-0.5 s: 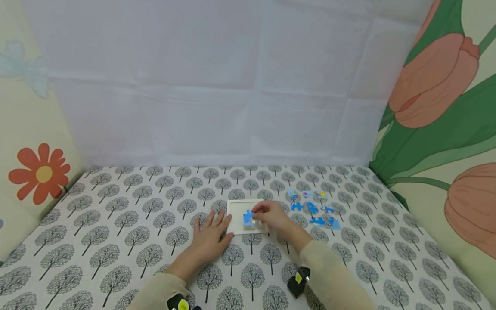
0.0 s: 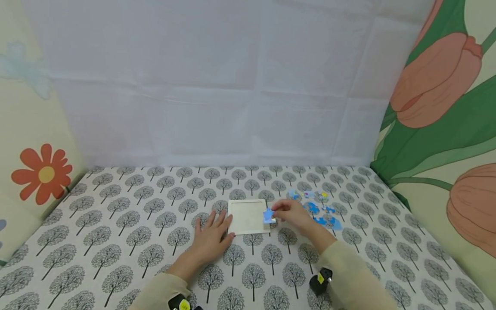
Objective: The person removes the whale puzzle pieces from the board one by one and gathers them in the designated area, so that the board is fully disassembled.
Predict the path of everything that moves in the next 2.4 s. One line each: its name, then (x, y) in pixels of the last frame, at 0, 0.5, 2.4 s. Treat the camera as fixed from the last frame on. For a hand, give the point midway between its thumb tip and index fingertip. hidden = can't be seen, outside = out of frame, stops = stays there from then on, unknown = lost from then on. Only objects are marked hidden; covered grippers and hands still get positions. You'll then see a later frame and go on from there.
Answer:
blue whale puzzle piece: (269, 216) (289, 215) hidden
right hand: (256, 211) (276, 210) unknown

